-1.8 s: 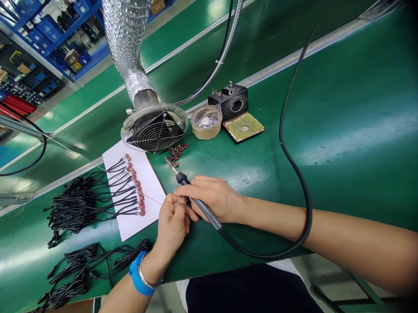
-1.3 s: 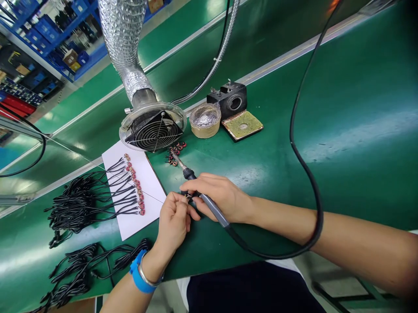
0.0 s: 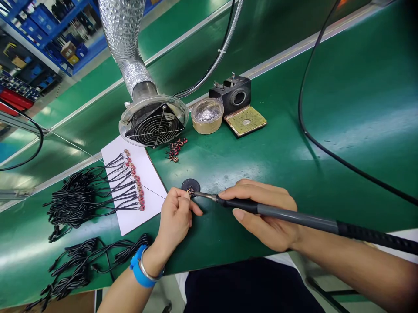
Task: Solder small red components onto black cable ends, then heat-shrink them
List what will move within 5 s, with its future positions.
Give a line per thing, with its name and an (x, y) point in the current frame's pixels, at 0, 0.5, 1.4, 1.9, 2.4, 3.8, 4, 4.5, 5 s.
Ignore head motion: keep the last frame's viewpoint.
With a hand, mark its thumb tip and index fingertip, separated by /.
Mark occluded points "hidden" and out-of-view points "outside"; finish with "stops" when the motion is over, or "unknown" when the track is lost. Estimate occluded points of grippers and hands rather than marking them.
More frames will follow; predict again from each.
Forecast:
soldering iron: (265, 210) (262, 210) (228, 190) (199, 187) (202, 189) (206, 182) (243, 174) (253, 183) (218, 183)
thin silver solder wire: (106, 166) (107, 165) (106, 164) (99, 157) (95, 149) hidden hidden (83, 146) (92, 153)
right hand: (237, 206)/(223, 200) (236, 209)/(222, 200) (209, 188)/(197, 184) (191, 190)/(183, 193) (194, 195)/(185, 198) (191, 187)/(184, 183) (220, 173)/(208, 161) (228, 184)/(218, 180) (204, 183)/(194, 178)

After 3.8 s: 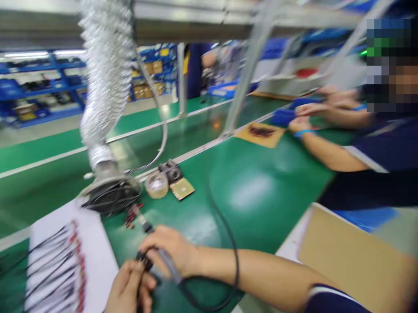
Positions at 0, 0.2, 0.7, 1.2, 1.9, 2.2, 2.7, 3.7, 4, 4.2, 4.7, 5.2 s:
soldering iron: (160, 250) (182, 238) (191, 245) (169, 250) (160, 256) (187, 254) (191, 252) (192, 240) (186, 206) (188, 213) (158, 258) (166, 251)
thin silver solder wire: hidden hidden (25, 227) (40, 233) (43, 232) (47, 233) (51, 233) (49, 230) (47, 231) (47, 230) (48, 226) (57, 215)
right hand: (146, 260)/(140, 255) (168, 239)/(160, 229) (176, 250)/(168, 247) (158, 252)/(149, 248) (152, 256)/(139, 256) (170, 256)/(159, 249) (176, 255)/(167, 254) (179, 240)/(170, 237) (178, 204)/(174, 194) (178, 214)/(173, 202) (152, 266)/(146, 265) (159, 269)/(151, 257)

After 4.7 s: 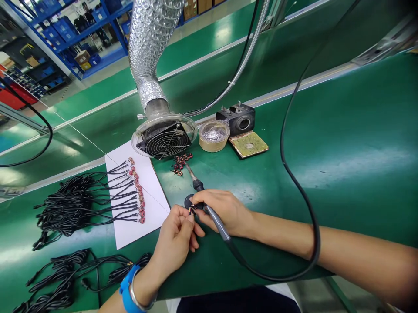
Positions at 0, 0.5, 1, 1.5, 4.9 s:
soldering iron: (208, 204) (220, 202) (223, 206) (221, 214) hidden
bundled black cable: (136, 263) (135, 264) (135, 264) (137, 263) (135, 282)
thin silver solder wire: (106, 154) (111, 147) (100, 108) stops
left hand: (194, 212)/(192, 221) (194, 218)/(193, 225) (199, 227)/(203, 230) (200, 234)/(206, 235) (180, 272)/(175, 259)
right hand: (201, 208)/(195, 206) (209, 214)/(204, 203) (212, 221)/(207, 211) (216, 228)/(202, 220) unknown

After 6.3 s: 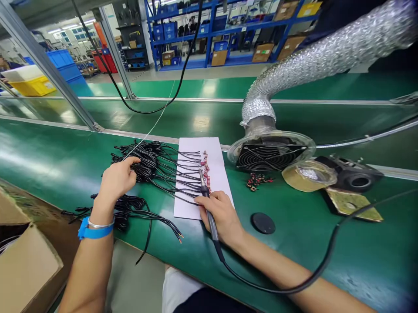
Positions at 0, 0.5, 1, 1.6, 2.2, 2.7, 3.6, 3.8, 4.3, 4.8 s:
soldering iron: (208, 207) (210, 203) (211, 203) (207, 204) (218, 205) (280, 226) (333, 222) (336, 223) (302, 222) (298, 218)
bundled black cable: (150, 179) (161, 182) (162, 182) (160, 183) (161, 184) (160, 183) (157, 179) stops
small red component: hidden hidden hidden hidden hidden hidden (244, 180) (247, 181) (260, 214) (263, 216)
left hand: (132, 172)/(139, 161) (182, 195)/(185, 193) (185, 196)/(187, 196) (183, 196)/(184, 199) (183, 199)/(184, 196) (184, 195)/(187, 194) (248, 181)/(242, 173) (247, 182)/(243, 178) (255, 215)/(257, 211) (258, 217)/(257, 215)
right hand: (203, 206)/(195, 202) (204, 203)/(196, 199) (206, 206)/(198, 198) (203, 203)/(194, 197) (212, 205)/(203, 199) (258, 221)/(255, 215) (313, 214)/(309, 208) (313, 215)/(310, 210) (289, 221)/(285, 216) (289, 221)/(283, 214)

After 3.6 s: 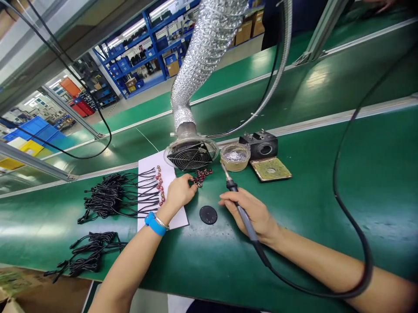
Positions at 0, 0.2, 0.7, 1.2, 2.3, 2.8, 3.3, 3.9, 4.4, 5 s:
soldering iron: (238, 204) (239, 204) (227, 210) (225, 207) (225, 213) (225, 215) (219, 210) (222, 211) (230, 204) (225, 204)
small red component: (197, 184) (197, 184) (205, 213) (208, 214) (207, 213) (207, 213) hidden hidden (208, 213) (208, 206)
left hand: (196, 185)/(193, 179) (194, 187)/(192, 184) (201, 215)/(206, 210) (206, 216)/(207, 214) (203, 216)/(204, 221) (204, 218)/(202, 221) (200, 214)/(201, 220) (208, 215)/(204, 225) (208, 221)/(203, 220) (209, 206)/(204, 216)
right hand: (227, 202)/(221, 198) (227, 203)/(221, 200) (220, 212)/(213, 210) (221, 212)/(212, 209) (218, 215)/(209, 213) (219, 216)/(209, 214) (213, 211)/(203, 209) (216, 214)/(209, 211) (223, 210)/(215, 202) (218, 208)/(210, 203)

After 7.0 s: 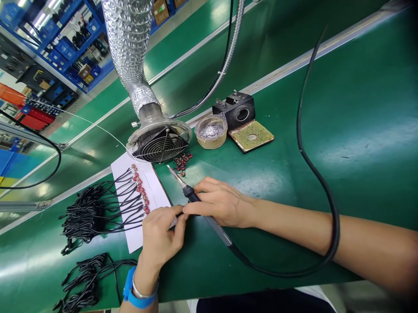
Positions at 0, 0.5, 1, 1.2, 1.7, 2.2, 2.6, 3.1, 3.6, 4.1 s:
soldering iron: (200, 206) (206, 196) (205, 198) (204, 202) (204, 204) (209, 192) (205, 198) (207, 219) (224, 204) (225, 203)
left hand: (184, 214)/(185, 212) (184, 209)/(184, 208) (185, 214)/(185, 212) (181, 215)/(182, 212) (184, 216)/(184, 210) (188, 213)/(190, 211) (176, 213)/(181, 211) (75, 272)/(86, 258) (106, 295)/(114, 278) (69, 298)/(76, 294)
right hand: (196, 207)/(185, 210) (201, 201)/(189, 198) (200, 204)/(189, 202) (199, 205)/(188, 205) (198, 207)/(188, 206) (205, 198)/(193, 196) (200, 204)/(190, 203) (207, 215)/(191, 225) (214, 214)/(202, 206) (214, 212)/(202, 205)

